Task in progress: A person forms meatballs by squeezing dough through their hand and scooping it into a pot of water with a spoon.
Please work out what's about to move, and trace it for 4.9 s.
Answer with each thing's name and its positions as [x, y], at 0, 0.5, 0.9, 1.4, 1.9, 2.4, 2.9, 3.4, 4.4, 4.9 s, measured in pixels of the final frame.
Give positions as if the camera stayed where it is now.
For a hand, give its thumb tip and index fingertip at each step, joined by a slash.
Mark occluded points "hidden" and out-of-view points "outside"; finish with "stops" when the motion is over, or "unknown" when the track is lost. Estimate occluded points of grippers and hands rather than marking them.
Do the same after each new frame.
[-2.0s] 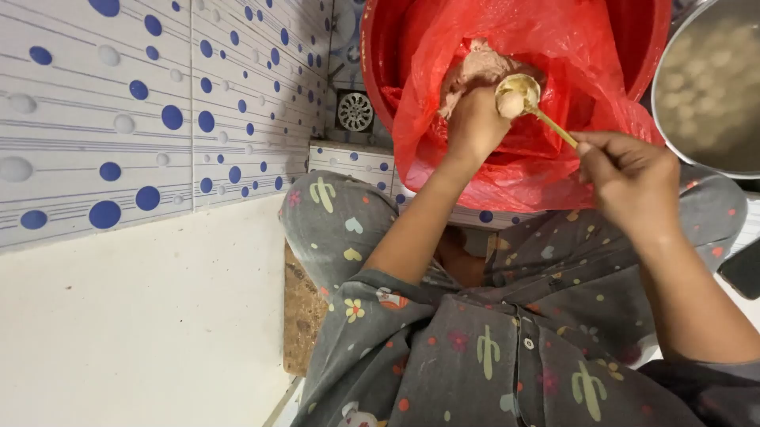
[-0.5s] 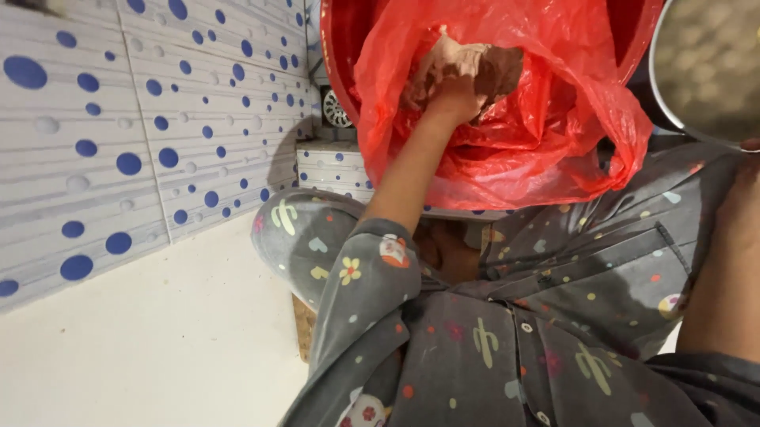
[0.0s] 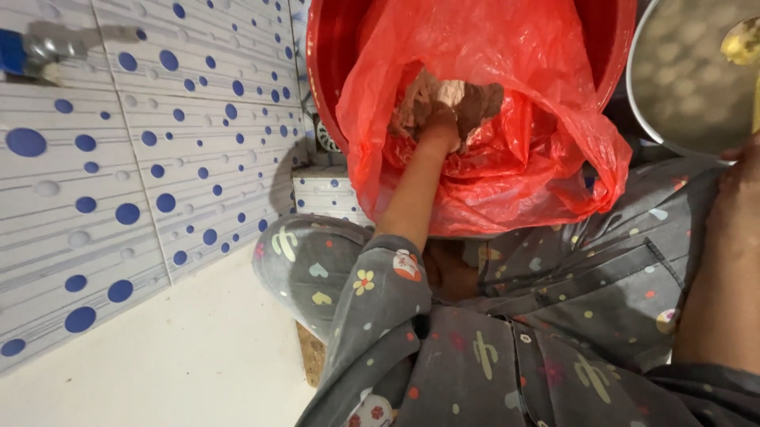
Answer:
handful of pale meatball dough: [444, 101] [449, 100] [451, 107] [440, 154] [422, 160] [406, 159] [411, 164] [424, 162] [423, 167] [434, 147]
left hand: [452, 142]/[440, 104] [451, 92]/[452, 106] [459, 107]/[460, 87] [477, 165]/[452, 120] [463, 169]/[447, 152] [415, 150]/[430, 153] [450, 167]/[433, 167] [457, 178]/[448, 152] [462, 181]/[450, 149] [437, 148]/[464, 139]
right hand: [752, 146]/[732, 163] [749, 145]/[733, 158] [757, 136]/[739, 115] [753, 128]/[746, 109] [752, 122]/[746, 105] [756, 121]/[750, 104] [757, 120]/[750, 105] [758, 120]/[752, 105] outside/[752, 106] outside

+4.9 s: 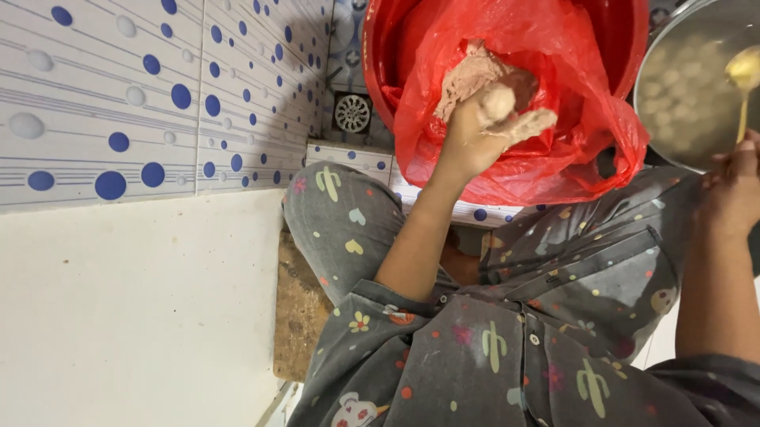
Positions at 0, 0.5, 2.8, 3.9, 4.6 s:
gold metal spoon: [745, 90] [623, 73] hidden [631, 103] [710, 145]
handful of pale meatball dough: [500, 107] [503, 111] [495, 110] [490, 91] [461, 109]
left hand: [510, 103]/[526, 106] [539, 128]/[529, 105] [522, 109]/[507, 115] [505, 94]/[501, 85] [473, 116]/[471, 117]
right hand: [749, 143]/[743, 129] [674, 137]/[670, 123] [745, 110]/[738, 111] [690, 147]/[680, 137] [716, 197]/[712, 192]

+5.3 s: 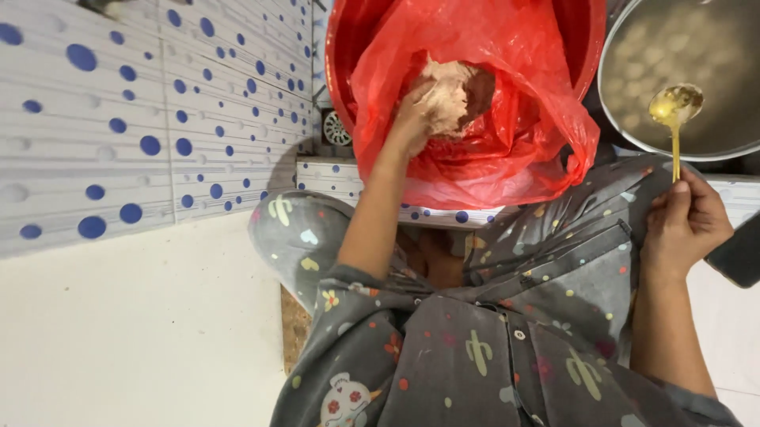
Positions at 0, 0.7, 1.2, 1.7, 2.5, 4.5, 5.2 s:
gold metal spoon: [676, 125] [710, 74] [710, 73] [706, 73] [704, 76] hidden [469, 61]
left hand: [440, 95]/[438, 80] [455, 89]/[439, 80] [454, 58]/[472, 57] [467, 96]/[458, 82] [470, 97]/[463, 71] [470, 84]/[459, 73] [480, 92]/[471, 68]
right hand: [684, 181]/[682, 169] [707, 131]/[701, 115] [712, 131]/[707, 120] [711, 129]/[706, 118] [709, 133]/[703, 120] [744, 162]/[732, 149] [535, 110]/[513, 90]

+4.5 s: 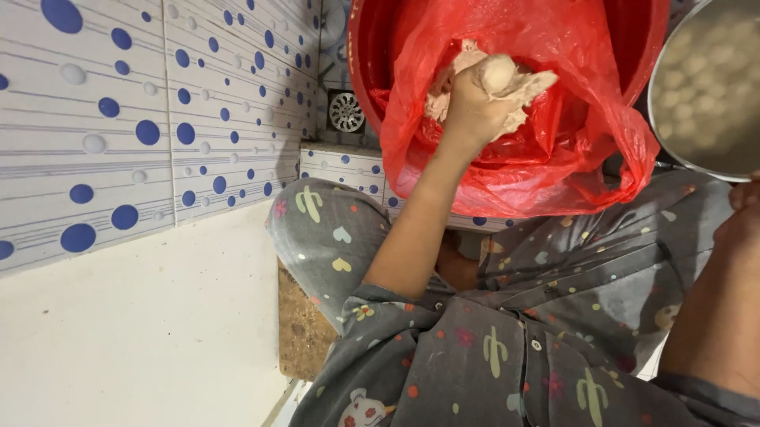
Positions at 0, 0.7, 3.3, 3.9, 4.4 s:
gold metal spoon: hidden [568, 69] hidden outside [757, 105]
handful of pale meatball dough: [503, 90] [513, 95] [454, 120] [466, 102] [490, 132]
left hand: [543, 90]/[529, 76] [556, 102]/[546, 72] [468, 130]/[463, 129] [479, 129]/[471, 121] [464, 91]/[512, 90]
right hand: outside/[757, 169] [643, 136]/[621, 111] unknown

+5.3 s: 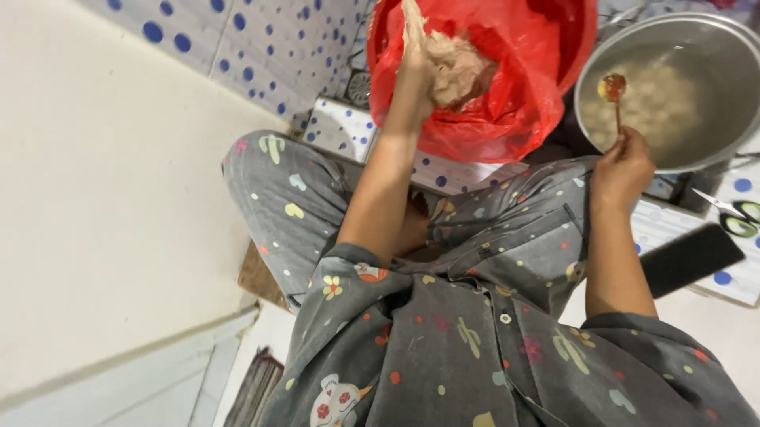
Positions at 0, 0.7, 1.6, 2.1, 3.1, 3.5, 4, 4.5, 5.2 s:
gold metal spoon: [616, 101] [619, 103] [624, 110] [626, 108] [623, 81] [567, 44] [523, 27] [469, 18] [472, 54]
handful of pale meatball dough: [446, 64] [435, 55] [428, 63] [429, 48] [454, 54] [448, 44] [449, 54] [449, 46] [450, 62]
left hand: [412, 22]/[420, 19] [437, 15]/[446, 32] [434, 36]/[438, 36] [452, 28]/[425, 40] [460, 26]/[470, 35] [471, 47]/[461, 31] [459, 36]/[466, 33] [472, 49]/[466, 37] [467, 71]/[470, 63]
right hand: [624, 139]/[623, 127] [627, 143]/[623, 131] [627, 150]/[628, 139] [629, 148]/[631, 138] [629, 130]/[629, 123] [583, 94]/[583, 86] [546, 74]/[545, 65] [510, 67]/[493, 41] [502, 75]/[496, 75]

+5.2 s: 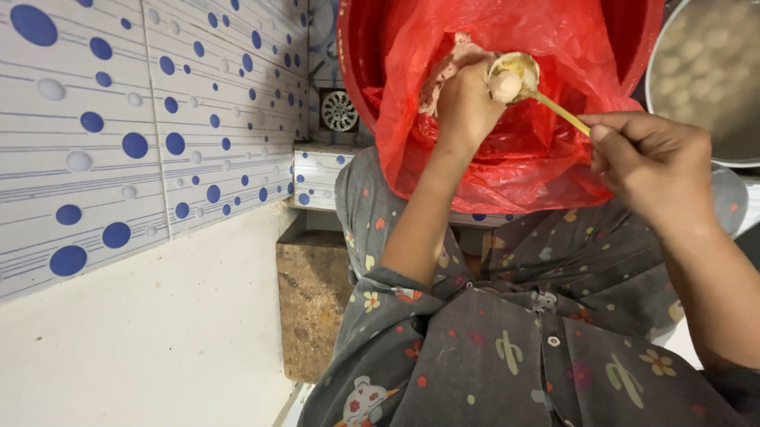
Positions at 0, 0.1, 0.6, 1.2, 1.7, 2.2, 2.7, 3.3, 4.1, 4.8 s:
gold metal spoon: [537, 96] [553, 102] [742, 82] [562, 129] [566, 156] [632, 110] [744, 87] [742, 86] [740, 90] [736, 85]
handful of pale meatball dough: [475, 81] [478, 79] [466, 86] [485, 96] [504, 96] [452, 91] [461, 96] [492, 141] [488, 185] [493, 188]
small raw meatball: [506, 87] [523, 92] [716, 76] hidden hidden hidden hidden hidden hidden hidden
left hand: [503, 90]/[506, 78] [507, 86]/[508, 75] [493, 84]/[463, 57] [501, 73]/[485, 62] [554, 116]/[538, 77] [474, 88]/[455, 77] [453, 70]/[454, 77] [514, 135]/[507, 120] [519, 188]/[503, 186] [521, 193]/[513, 174]
right hand: [598, 128]/[583, 125] [619, 132]/[607, 127] outside/[753, 112] [611, 172]/[600, 168] [592, 172]/[578, 160] [695, 157]/[686, 148] [748, 147]/[743, 130] [743, 144]/[735, 129] [744, 141]/[736, 127] [740, 136]/[733, 123]

